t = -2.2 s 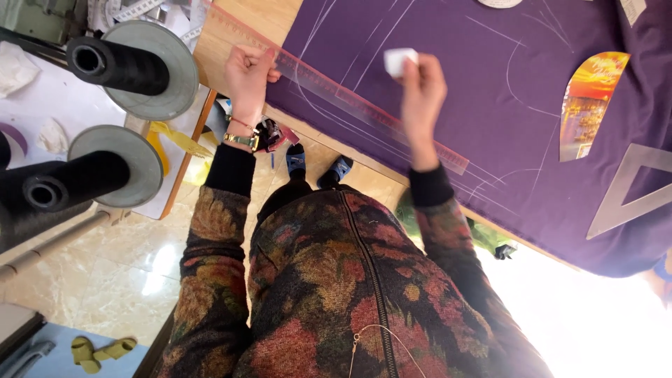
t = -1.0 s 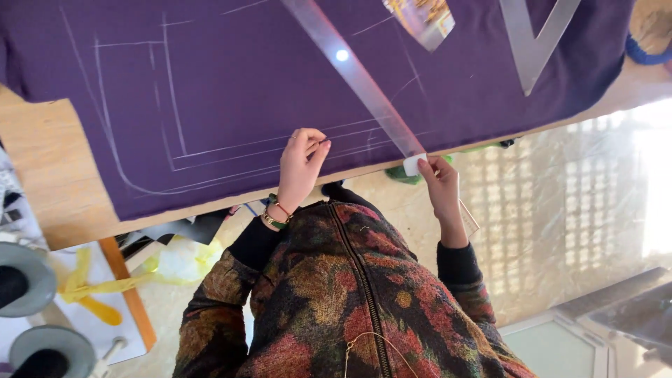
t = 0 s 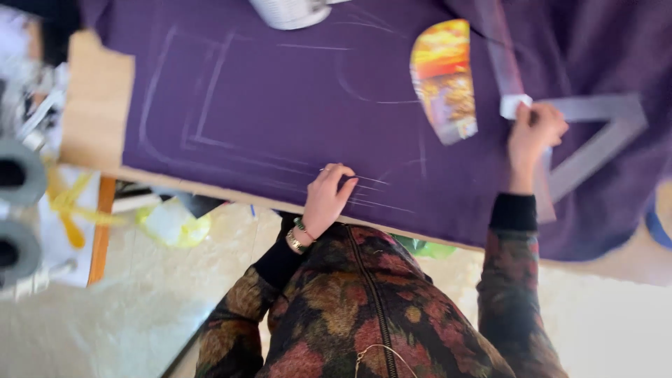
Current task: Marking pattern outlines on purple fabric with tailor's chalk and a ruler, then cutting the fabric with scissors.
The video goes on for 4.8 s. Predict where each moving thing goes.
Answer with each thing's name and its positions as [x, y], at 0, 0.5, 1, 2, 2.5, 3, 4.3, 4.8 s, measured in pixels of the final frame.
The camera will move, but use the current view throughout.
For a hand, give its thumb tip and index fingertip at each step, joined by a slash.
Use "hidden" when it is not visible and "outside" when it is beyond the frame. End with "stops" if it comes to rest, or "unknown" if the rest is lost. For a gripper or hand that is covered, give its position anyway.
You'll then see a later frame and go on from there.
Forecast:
long clear ruler with red edge: [512, 84] [525, 71] stops
white tailor's chalk: [514, 106] [399, 128] [228, 171] [116, 118] stops
purple fabric with chalk outlines: [357, 110] [357, 110] [357, 110] [357, 110] [357, 110] [358, 109] [341, 117] [341, 117]
left hand: [354, 179]/[351, 175] [312, 170]/[309, 167] [238, 164]/[239, 157] [350, 154]/[335, 124] [412, 166]/[406, 133] [413, 165]/[408, 132] [414, 160]/[409, 128] [417, 166]/[414, 132]
right hand: [524, 103]/[526, 108] [413, 121]/[417, 122] [232, 166]/[231, 156] [462, 164]/[469, 154] [618, 120]/[641, 105] outside outside outside/[644, 46]

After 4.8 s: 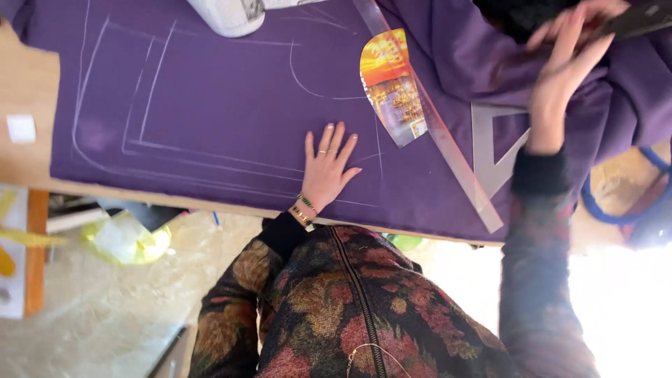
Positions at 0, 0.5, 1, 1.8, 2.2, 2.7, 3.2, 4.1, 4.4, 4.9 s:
long clear ruler with red edge: [425, 105] [421, 111] [422, 109] [425, 217] [425, 217] [425, 217] [425, 217] [425, 217] [425, 217] hidden
curved orange printed card template: [392, 86] [392, 89] [401, 76] hidden hidden hidden hidden hidden hidden hidden
large black tailor's scissors: [614, 23] [389, 236] [368, 285] [336, 303] [316, 303] [299, 286] [300, 279] [302, 276] [301, 276] [292, 262]
left hand: [362, 167]/[356, 135] [379, 148]/[393, 117] [399, 108]/[408, 113] [295, 243]/[306, 220] [295, 238]/[304, 220] [287, 233]/[302, 218] [284, 235]/[306, 216] [283, 235]/[306, 214] [284, 236]/[305, 213] [285, 240]/[305, 211]
right hand: [567, 20]/[548, 48] [370, 238]/[378, 232] [353, 282]/[353, 276] [346, 318]/[320, 301] [326, 320]/[304, 301] [302, 297]/[294, 275] [300, 287]/[295, 268] [303, 280]/[292, 274] [303, 281]/[290, 274] [293, 268]/[279, 262]

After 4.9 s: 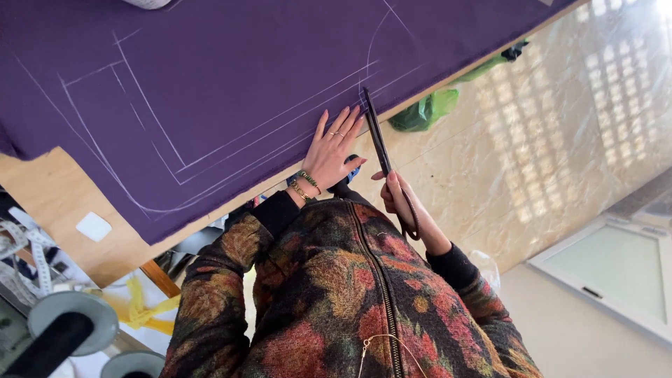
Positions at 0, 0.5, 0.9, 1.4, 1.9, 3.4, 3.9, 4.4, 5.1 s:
left hand: [365, 156]/[365, 116] [365, 157]/[365, 119] [365, 159]/[369, 144] [363, 195]/[362, 189] [356, 196]/[354, 186] [374, 193]/[369, 184] [369, 195]/[364, 186] [369, 175]/[361, 165] [360, 146]/[363, 110]

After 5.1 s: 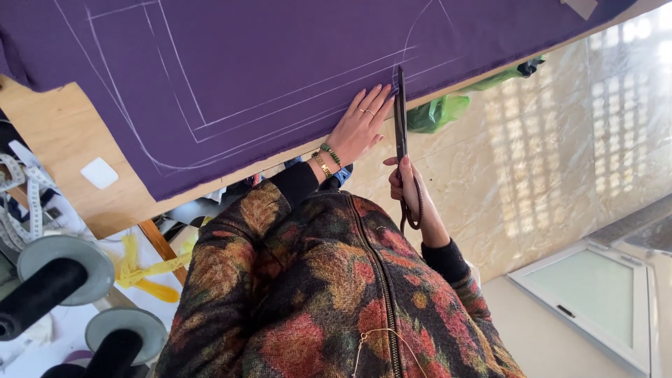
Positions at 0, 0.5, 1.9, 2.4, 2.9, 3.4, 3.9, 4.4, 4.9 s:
large black tailor's scissors: [402, 152] [398, 150] [395, 146] [395, 145] [394, 147] stops

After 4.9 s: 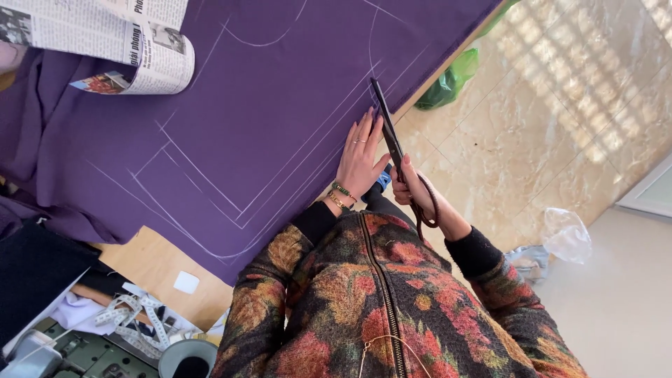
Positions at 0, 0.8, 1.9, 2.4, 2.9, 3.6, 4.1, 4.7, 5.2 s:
large black tailor's scissors: [397, 155] [402, 156] [402, 155] [401, 160] [400, 159] [421, 180] [412, 167] [404, 164] [404, 160]
left hand: [388, 151]/[384, 119] [394, 243]/[394, 239] [387, 197]/[387, 182] [369, 120]/[374, 111] [370, 121]/[371, 110] [374, 127]/[372, 111] [369, 124]/[370, 113] [368, 123]/[369, 113] [365, 120]/[365, 111]
right hand: [407, 154]/[391, 179] [410, 155]/[396, 178] [405, 162]/[400, 181] [405, 157]/[394, 179] [406, 158]/[394, 181] [438, 177]/[406, 190] [424, 163]/[398, 172] [410, 159]/[397, 183] [417, 154]/[392, 176]

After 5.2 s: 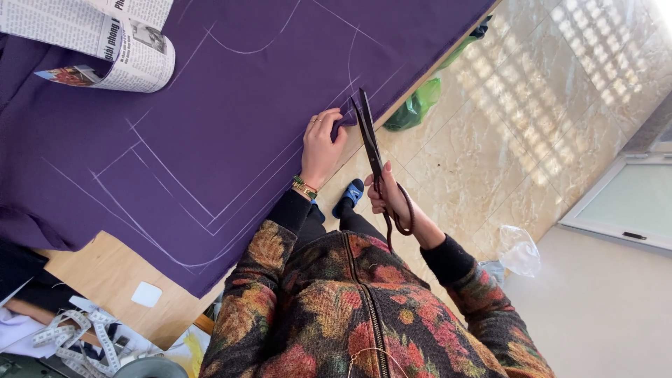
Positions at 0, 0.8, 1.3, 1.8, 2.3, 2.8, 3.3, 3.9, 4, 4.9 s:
large black tailor's scissors: [377, 168] [373, 158] [381, 157] [376, 152] [375, 151] [368, 142] [364, 140] [359, 132] [358, 132] [347, 122]
left hand: [340, 128]/[341, 119] [340, 128]/[340, 119] [340, 127]/[341, 119] [340, 128]/[341, 119] [339, 128]/[340, 119] [337, 128]/[338, 119] [335, 126]/[334, 118] [331, 124]/[329, 118] [329, 123]/[328, 118] [323, 119]/[323, 113]
right hand: [388, 163]/[365, 184] [382, 155]/[363, 175] [385, 153]/[375, 177] [381, 147]/[367, 170] [380, 147]/[369, 171] [372, 141]/[361, 166] [367, 136]/[356, 162] [362, 127]/[349, 153] [361, 127]/[348, 154] [352, 116]/[334, 143]

